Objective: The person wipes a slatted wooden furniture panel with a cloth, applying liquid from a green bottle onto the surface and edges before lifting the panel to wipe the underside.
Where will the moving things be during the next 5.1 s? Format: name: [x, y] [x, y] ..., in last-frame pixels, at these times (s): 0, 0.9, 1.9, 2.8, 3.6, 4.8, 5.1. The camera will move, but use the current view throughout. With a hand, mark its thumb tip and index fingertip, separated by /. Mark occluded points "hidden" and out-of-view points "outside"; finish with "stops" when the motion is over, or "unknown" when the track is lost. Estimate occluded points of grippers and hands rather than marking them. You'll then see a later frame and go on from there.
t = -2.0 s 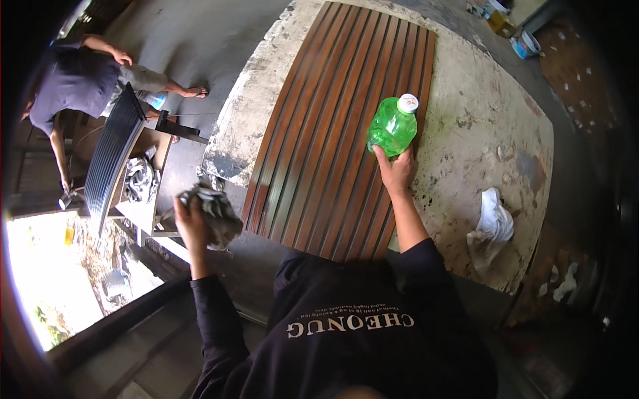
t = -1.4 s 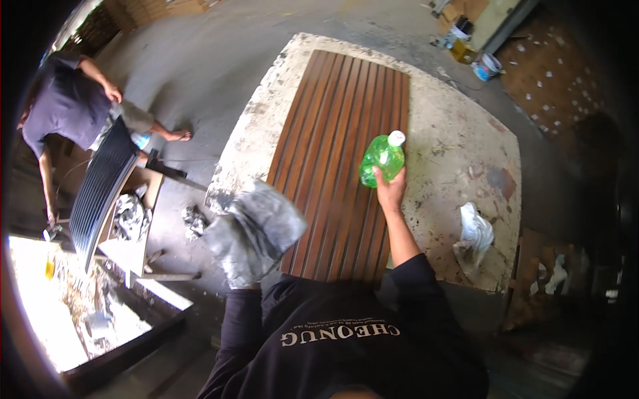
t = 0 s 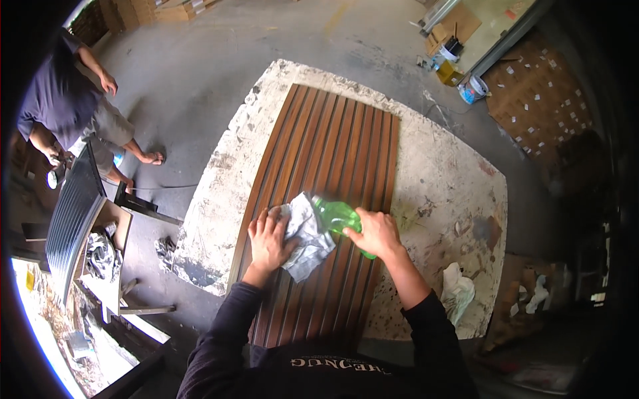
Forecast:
green plastic bottle: [341, 220] [327, 175] [378, 159] [380, 156] [379, 157] [379, 160] [382, 165]
stained gray rag: [302, 235] [193, 159] [265, 223] [283, 167] [265, 204] [266, 201] [287, 113]
left hand: [288, 233]/[280, 212] [199, 166]/[199, 157] [256, 245]/[258, 227] [276, 142]/[264, 137] [253, 167]/[263, 155] [277, 200]/[273, 188] [302, 101]/[295, 93]
right hand: [347, 230]/[358, 217] [336, 185]/[345, 173] [369, 169]/[380, 161] [370, 165]/[383, 157] [371, 165]/[383, 157] [371, 170]/[382, 159] [371, 173]/[382, 163]

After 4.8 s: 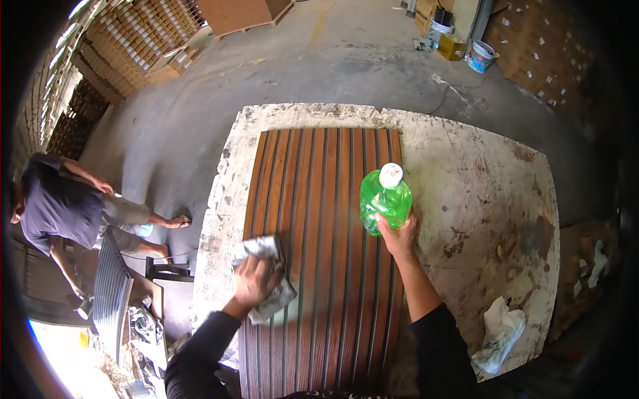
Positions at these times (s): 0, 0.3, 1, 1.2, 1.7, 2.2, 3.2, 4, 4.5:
green plastic bottle: [385, 201] [391, 206] [389, 202] [395, 206] [391, 198] [394, 205] [387, 201] [382, 195] [390, 271]
stained gray rag: [265, 277] [272, 165] [264, 219] [277, 165] [262, 238] [276, 168] [292, 212] [281, 286] [251, 371]
left hand: [277, 274]/[268, 263] [283, 148]/[274, 141] [274, 201]/[268, 192] [278, 145]/[279, 140] [272, 222]/[269, 216] [283, 147]/[277, 146] [311, 198]/[305, 190] [297, 269]/[290, 266] [262, 371]/[252, 360]
right hand: [377, 217]/[389, 198] [379, 220]/[391, 203] [380, 219]/[391, 200] [385, 221]/[396, 204] [382, 214]/[393, 199] [385, 219]/[395, 203] [377, 218]/[389, 200] [378, 210]/[391, 197] [378, 288]/[392, 270]

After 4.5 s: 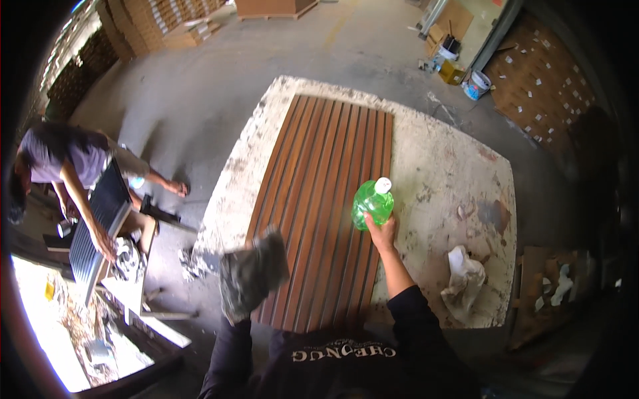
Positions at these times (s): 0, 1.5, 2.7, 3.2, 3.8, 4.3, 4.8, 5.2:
green plastic bottle: [373, 203] [352, 263] [429, 191] [426, 189] [428, 187] [430, 188] [427, 189] [424, 181]
stained gray rag: [253, 272] [303, 238] [325, 107] [308, 182] [311, 141] [307, 184] [313, 110] [283, 224]
left hand: [264, 271]/[258, 257] [323, 245]/[305, 220] [331, 111]/[327, 96] [315, 190]/[317, 159] [319, 154]/[319, 129] [323, 187]/[312, 159] [322, 113]/[315, 98] [296, 236]/[291, 208]
right hand: [363, 216]/[375, 204] [356, 271]/[366, 256] [421, 197]/[429, 194] [422, 194]/[427, 192] [423, 194]/[430, 191] [424, 193]/[429, 191] [422, 194]/[428, 192] [417, 187]/[425, 185]

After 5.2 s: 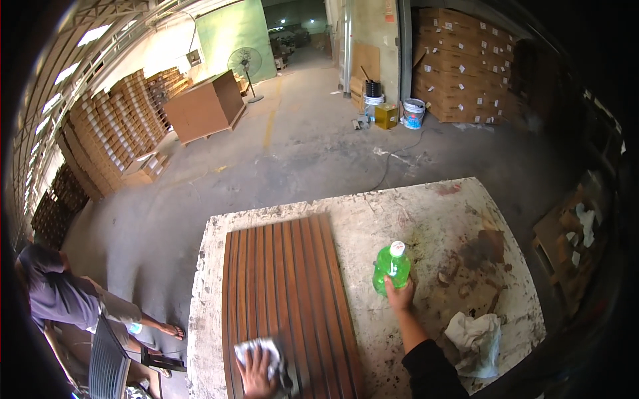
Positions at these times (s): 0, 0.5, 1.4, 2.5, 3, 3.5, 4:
stained gray rag: [263, 365] [269, 248] [296, 332] [315, 258] [317, 266] [296, 346] [285, 232]
left hand: [279, 372]/[265, 348] [282, 249]/[273, 230] [312, 339]/[306, 310] [327, 261]/[324, 236] [330, 273]/[325, 246] [309, 345]/[301, 313] [295, 230]/[283, 213]

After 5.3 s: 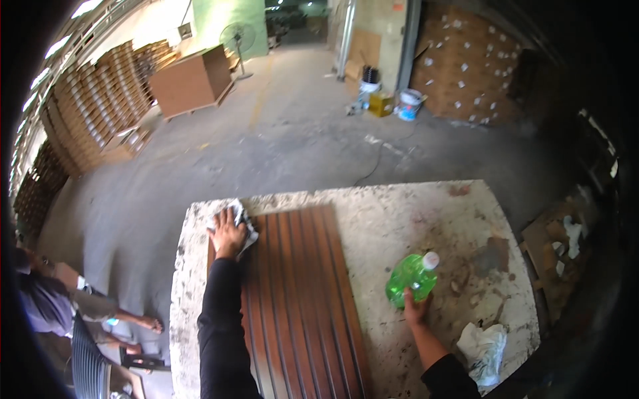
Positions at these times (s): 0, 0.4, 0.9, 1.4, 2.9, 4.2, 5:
green plastic bottle: [411, 280] [409, 278] [415, 277] [423, 275] [416, 278] [413, 273] [415, 285]
stained gray rag: [234, 225] [223, 314] [227, 324] [226, 235] [237, 256] [322, 263] outside
left hand: [241, 227]/[229, 209] [233, 323]/[220, 295] [238, 330]/[225, 300] [233, 235]/[222, 215] [242, 259]/[237, 234] [334, 271]/[333, 240] outside
right hand: [407, 290]/[416, 281] [401, 286]/[408, 277] [410, 284]/[418, 276] [427, 282]/[438, 271] [408, 285]/[417, 274] [401, 282]/[411, 270] outside

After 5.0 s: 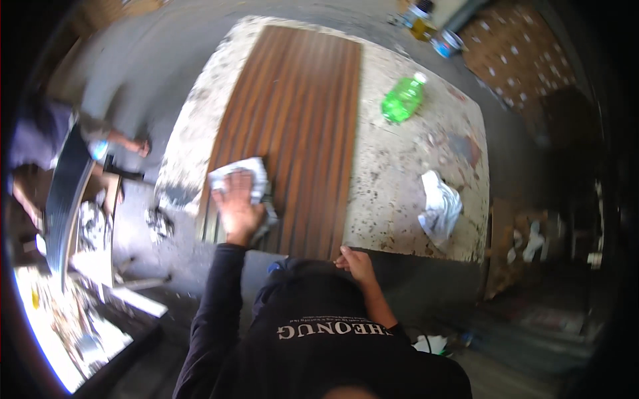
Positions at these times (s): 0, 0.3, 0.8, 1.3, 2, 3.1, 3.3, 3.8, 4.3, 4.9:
stained gray rag: [243, 194] [277, 234] [219, 280] [282, 291] [274, 275] [292, 314] [219, 322] [198, 258] [183, 244] [215, 204]
white cloth: [439, 206] [439, 206] [439, 206] [439, 206] [439, 206] [439, 206] [439, 206] [441, 215] [436, 221] [341, 253]
slatted wooden panel: [286, 138] [286, 138] [286, 138] [286, 138] [286, 138] [286, 138] [286, 138] [290, 150] [331, 196] [331, 196]
left hand: [258, 206]/[247, 173] [294, 249]/[287, 222] [207, 287]/[215, 277] [284, 292]/[267, 283] [280, 267]/[250, 273] [279, 320]/[276, 315] [202, 325]/[205, 312] [197, 253]/[200, 247] [181, 245]/[172, 221] [300, 247]/[310, 235]
right hand: [344, 247]/[340, 252] [345, 233]/[343, 235] [305, 269]/[309, 268] [213, 197]/[200, 174] [214, 200]/[199, 176] [240, 236]/[223, 207] [279, 271]/[265, 244] [418, 210]/[440, 200] [447, 232]/[442, 225] [374, 264]/[360, 236]

